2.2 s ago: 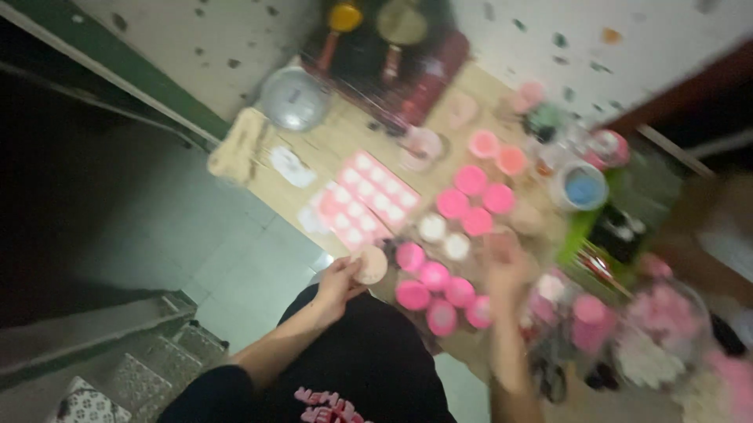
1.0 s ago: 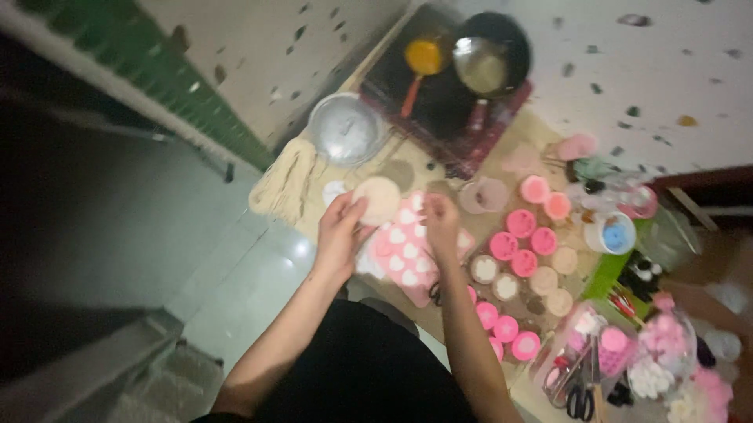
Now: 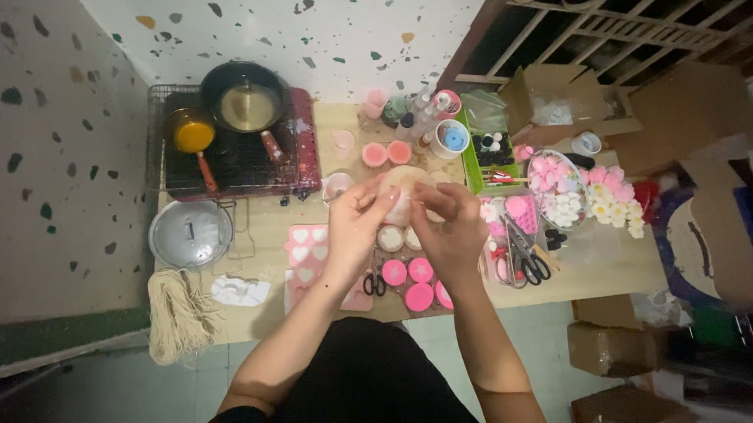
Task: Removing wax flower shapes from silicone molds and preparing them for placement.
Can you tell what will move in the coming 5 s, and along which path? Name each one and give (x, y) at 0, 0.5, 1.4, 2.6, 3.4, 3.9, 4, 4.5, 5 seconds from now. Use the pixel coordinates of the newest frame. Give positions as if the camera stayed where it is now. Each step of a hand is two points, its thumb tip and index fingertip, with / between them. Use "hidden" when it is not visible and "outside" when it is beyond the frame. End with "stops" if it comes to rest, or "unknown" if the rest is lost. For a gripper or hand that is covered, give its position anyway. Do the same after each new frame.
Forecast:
round beige silicone mold: (404, 190) (397, 192) (409, 214) (392, 207) (427, 233) (451, 223) stops
left hand: (392, 192)/(393, 176) (391, 202)/(389, 190) (392, 221)/(382, 187) (388, 216)/(386, 198) (425, 238)/(421, 236) (394, 274)/(397, 272) (388, 282)/(390, 279) stops
right hand: (412, 205)/(445, 186) (404, 207)/(431, 188) (412, 216)/(435, 194) (395, 220)/(416, 199) (445, 239)/(444, 235) (458, 220)/(459, 220) (454, 219)/(457, 219) (458, 224)/(452, 218) (456, 225)/(455, 223)

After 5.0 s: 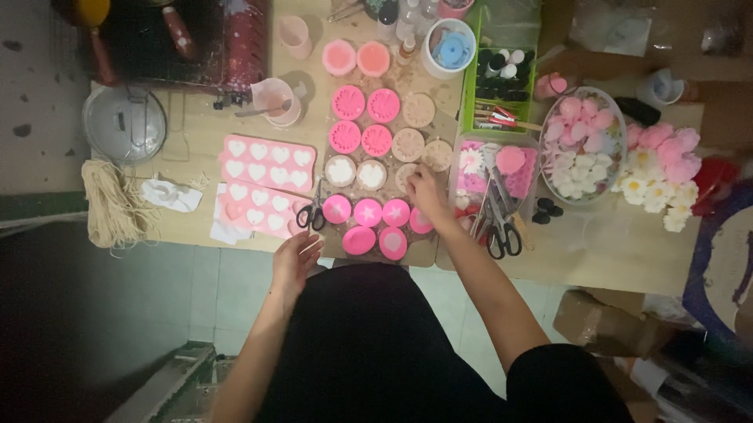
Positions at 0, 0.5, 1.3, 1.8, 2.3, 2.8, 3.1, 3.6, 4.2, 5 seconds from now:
round beige silicone mold: (372, 175) (372, 175) (331, 189) (343, 168) (337, 183) (340, 190) (345, 182) (335, 204) (358, 162) (364, 171)
white wax daisy with yellow center: (372, 175) (372, 175) (331, 189) (343, 167) (338, 183) (338, 191) (343, 183) (334, 204) (355, 166) (361, 174)
left hand: (299, 238)/(307, 232) (303, 235)/(312, 230) (316, 179)/(324, 180) (326, 178)/(338, 165) (308, 190)/(336, 179) (313, 206)/(336, 191) (317, 192)/(344, 184) (307, 247)/(330, 221) (333, 191)/(350, 163) (334, 197)/(354, 169)
right hand: (408, 185)/(408, 182) (408, 181)/(408, 178) (321, 207)/(329, 162) (347, 190)/(344, 186) (332, 230)/(332, 215) (342, 219)/(348, 218) (342, 218)/(345, 214) (351, 230)/(354, 224) (353, 200)/(357, 190) (361, 200)/(367, 194)

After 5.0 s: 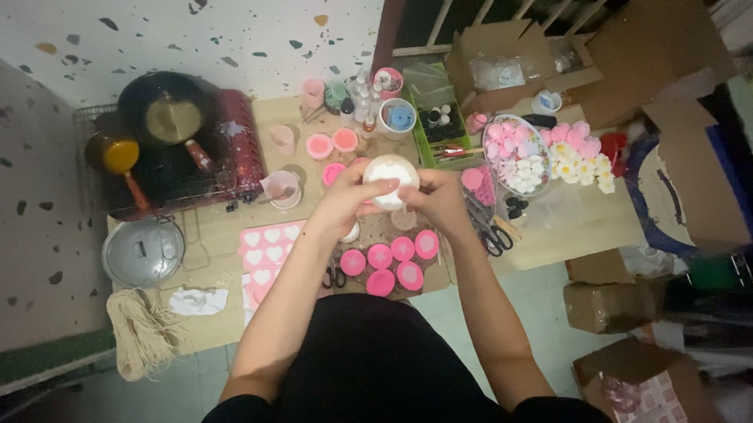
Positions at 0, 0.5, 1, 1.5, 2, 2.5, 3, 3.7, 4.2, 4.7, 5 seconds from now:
round beige silicone mold: (391, 181) (386, 187) (390, 181) (388, 193) (390, 183) (392, 192) (377, 186) (352, 215) (357, 230) (390, 224) (450, 194)
white wax daisy with yellow center: (389, 183) (383, 191) (390, 183) (387, 194) (391, 184) (391, 193) (377, 188) (352, 219) (359, 237) (397, 231) (460, 201)
left hand: (389, 180)/(391, 167) (380, 179)/(393, 173) (391, 173)/(386, 167) (384, 184)/(398, 178) (387, 175)/(392, 171) (386, 178)/(390, 177) (377, 183)/(383, 182) (334, 198)/(348, 201) (339, 222)/(351, 229) (380, 231)/(386, 226) (435, 206)/(439, 204)
right hand: (402, 187)/(402, 188) (400, 206)/(396, 197) (405, 185)/(401, 189) (414, 197)/(403, 206) (401, 202)/(399, 195) (402, 214)/(399, 205) (390, 213)/(396, 191) (335, 242)/(378, 193) (341, 257)/(392, 202) (376, 248)/(440, 193) (442, 218)/(503, 167)

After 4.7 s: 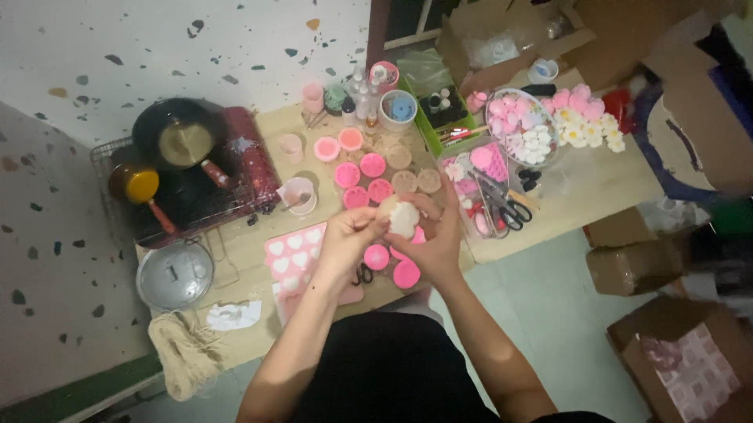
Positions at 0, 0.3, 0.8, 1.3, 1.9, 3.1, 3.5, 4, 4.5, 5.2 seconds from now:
round beige silicone mold: (397, 213) (453, 175) (547, 139) (557, 170) (507, 161) (441, 179) (400, 193) (368, 210) (212, 313) (175, 375)
white wax daisy with yellow center: (404, 219) (464, 181) (564, 136) (598, 141) (634, 90) (662, 27) (602, 109) hidden hidden hidden
left hand: (387, 221)/(393, 215) (439, 189)/(443, 187) (522, 144)/(528, 145) (549, 170)/(546, 171) (496, 161)/(492, 163) (433, 182)/(431, 179) (396, 193)/(389, 188) (364, 210)/(357, 208) (206, 327)/(211, 327) (160, 396)/(170, 391)
right hand: (385, 238)/(442, 175) (447, 200)/(503, 141) (546, 150)/(603, 108) (596, 147)/(624, 123) (641, 91)/(620, 92) (677, 28)/(653, 23) (594, 104)/(592, 111) (608, 128)/(614, 126) (429, 120)/(428, 121) (249, 281)/(246, 284)

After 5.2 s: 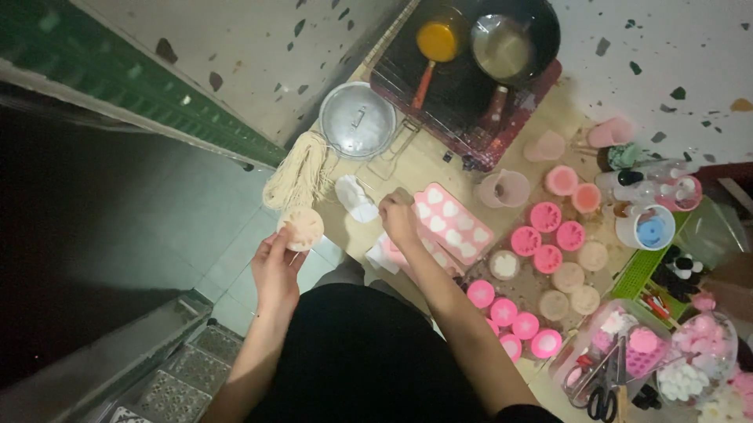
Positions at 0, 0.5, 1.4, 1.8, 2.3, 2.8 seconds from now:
round beige silicone mold: (301, 228) (328, 198) (491, 216) (495, 226) (496, 235) (503, 237)
short piece of candle wick: (365, 197) (378, 190) (551, 264) (555, 276) (545, 276) (552, 284)
left hand: (282, 231)/(286, 231) (307, 200)/(309, 200) (474, 225)/(476, 215) (474, 236)/(477, 221) (483, 252)/(483, 233) (485, 244)/(487, 233)
right hand: (385, 211)/(382, 211) (394, 207)/(393, 204) (496, 247)/(507, 243) (501, 255)/(512, 250) (496, 258)/(508, 252) (495, 263)/(507, 260)

